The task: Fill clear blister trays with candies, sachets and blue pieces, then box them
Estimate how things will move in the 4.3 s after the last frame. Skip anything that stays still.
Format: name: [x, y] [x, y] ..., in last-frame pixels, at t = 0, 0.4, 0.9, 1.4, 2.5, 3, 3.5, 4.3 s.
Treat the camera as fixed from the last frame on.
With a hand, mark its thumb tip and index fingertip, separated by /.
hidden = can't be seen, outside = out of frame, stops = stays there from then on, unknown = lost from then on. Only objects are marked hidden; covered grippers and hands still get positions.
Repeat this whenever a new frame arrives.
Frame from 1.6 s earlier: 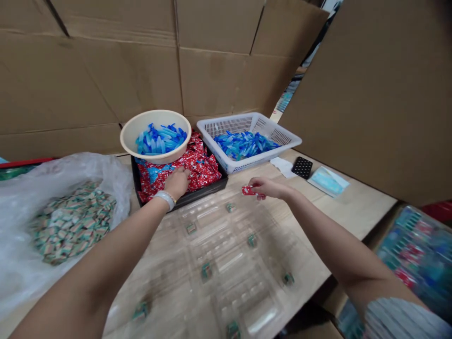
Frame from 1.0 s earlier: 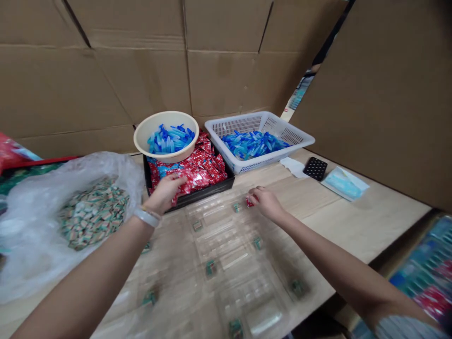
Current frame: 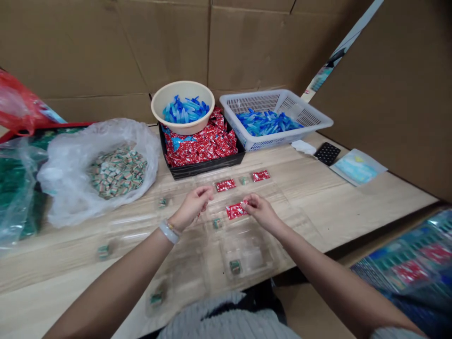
red patterned sachet: hidden [213, 212] [176, 199] [183, 198] stops
red patterned sachet: hidden hidden hidden hidden hidden [291, 203] [273, 199] [275, 203]
bunch of red sachets: hidden hidden hidden [194, 151] [230, 131] [252, 199] [258, 208] [258, 229]
left hand: [215, 191]/[216, 189] [202, 199]/[209, 190] [163, 214]/[165, 199] [199, 164]/[196, 156] [232, 138]/[231, 134] [259, 203]/[255, 199] [270, 211]/[261, 210] [266, 228]/[258, 226]
right hand: [239, 202]/[242, 203] [209, 207]/[211, 210] [174, 213]/[176, 207] [204, 156]/[194, 144] [232, 127]/[230, 128] [298, 206]/[293, 198] [287, 196]/[284, 194] [323, 232]/[329, 225]

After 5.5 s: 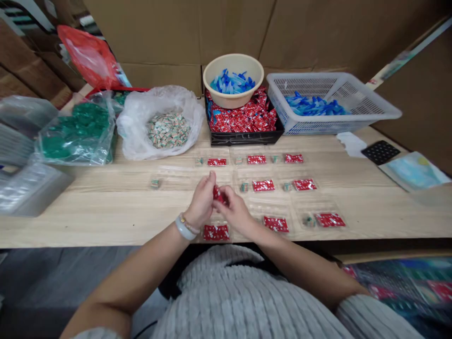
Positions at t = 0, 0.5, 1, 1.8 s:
red patterned sachet: [220, 196] [216, 189] [214, 184] hidden
left hand: [210, 173]/[215, 182] [206, 198]/[207, 175] [167, 130]/[168, 125] [161, 189]/[162, 179]
right hand: [218, 204]/[218, 198] [221, 190]/[219, 187] unknown

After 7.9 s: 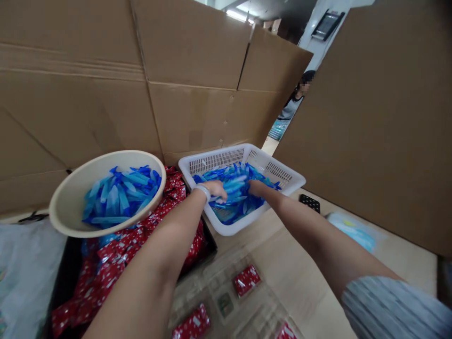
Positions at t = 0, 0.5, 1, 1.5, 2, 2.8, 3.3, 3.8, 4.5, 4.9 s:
bunch of blue pens: [235, 186] [221, 172] [211, 173] [206, 174] [208, 175] [222, 175] hidden hidden hidden hidden
bunch of blue pens: hidden hidden hidden hidden hidden hidden hidden [316, 208] [294, 237] [281, 254]
blue pen: hidden hidden hidden hidden hidden hidden hidden hidden [223, 277] [232, 257]
left hand: [231, 196]/[232, 194] [229, 181]/[232, 179] [220, 179]/[224, 174] [219, 174]/[224, 171] [217, 184]/[224, 176] [221, 183]/[222, 185] [244, 189]/[246, 190] [237, 199]/[238, 202] [240, 202]/[236, 202] [241, 205]/[240, 205]
right hand: [246, 191]/[247, 185] [232, 175]/[231, 177] [187, 113]/[188, 117] [212, 187]/[210, 176] [220, 173]/[221, 175] [228, 195]/[224, 191] unknown

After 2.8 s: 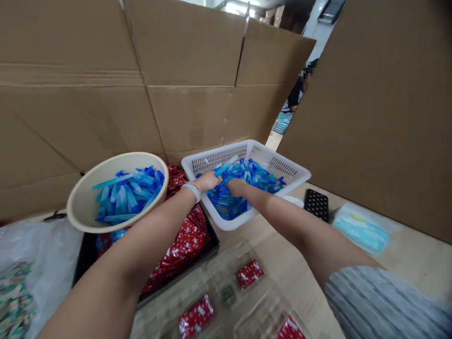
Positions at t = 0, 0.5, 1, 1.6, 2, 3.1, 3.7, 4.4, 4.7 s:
bunch of blue pens: [222, 172] hidden hidden hidden hidden hidden [170, 324] outside hidden
bunch of blue pens: hidden hidden [314, 201] [293, 231] [282, 247] [286, 209] [254, 316] outside hidden
blue pen: hidden hidden hidden [226, 270] [233, 251] stops
left hand: [221, 180]/[222, 182] [246, 185]/[248, 186] [239, 195]/[240, 198] [242, 198]/[238, 198] [244, 201]/[242, 201] unknown

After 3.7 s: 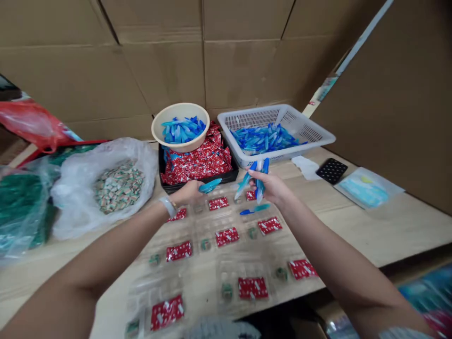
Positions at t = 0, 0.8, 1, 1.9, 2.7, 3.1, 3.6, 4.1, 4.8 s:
bunch of blue pens: [210, 186] [166, 208] [166, 239] [224, 255] hidden hidden hidden hidden hidden
bunch of blue pens: [255, 178] [239, 204] hidden hidden hidden hidden hidden hidden hidden
blue pen: hidden hidden hidden hidden [180, 230] [171, 235] stops
blue pen: hidden hidden hidden hidden [202, 221] [158, 204] [164, 204] stops
bunch of blue pens: hidden hidden hidden hidden hidden hidden hidden [267, 136] [221, 181]
left hand: [209, 193]/[208, 193] [173, 218]/[173, 217] [169, 252]/[174, 241] [223, 263]/[225, 251] [165, 244]/[175, 232] [165, 224]/[165, 206] [199, 176]/[205, 162] [226, 157]/[231, 155] [230, 185]/[233, 174]
right hand: [248, 171]/[248, 169] [234, 214]/[230, 209] [217, 224]/[209, 223] [300, 253]/[290, 248] [200, 228]/[196, 223] [169, 208]/[163, 205] unknown

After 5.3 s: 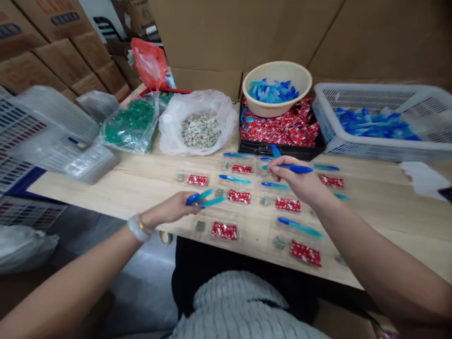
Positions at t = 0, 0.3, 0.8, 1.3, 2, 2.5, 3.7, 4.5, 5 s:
blue pen: [210, 202] [224, 209] [219, 208] [219, 208] [219, 208] [219, 208] [219, 208] hidden hidden
blue pen: [200, 197] [200, 182] [200, 164] [194, 164] [194, 164] [194, 164] [194, 164] hidden hidden
bunch of blue pens: [286, 165] [278, 172] [260, 162] [338, 152] [404, 89] hidden hidden hidden hidden
stack of clear blister trays: [90, 163] [90, 163] [90, 163] [90, 163] [90, 163] [90, 163] [87, 163] [96, 189] [99, 189]
left hand: [205, 207]/[209, 204] [213, 211]/[221, 210] [194, 167]/[200, 162] [186, 136]/[188, 135] unknown
right hand: [271, 166]/[272, 167] [269, 175]/[270, 181] [262, 160]/[262, 169] [344, 146]/[338, 156] [404, 92]/[397, 96] [296, 216]/[287, 203] [165, 222]/[163, 214] [98, 194]/[95, 181] [102, 192]/[94, 181]

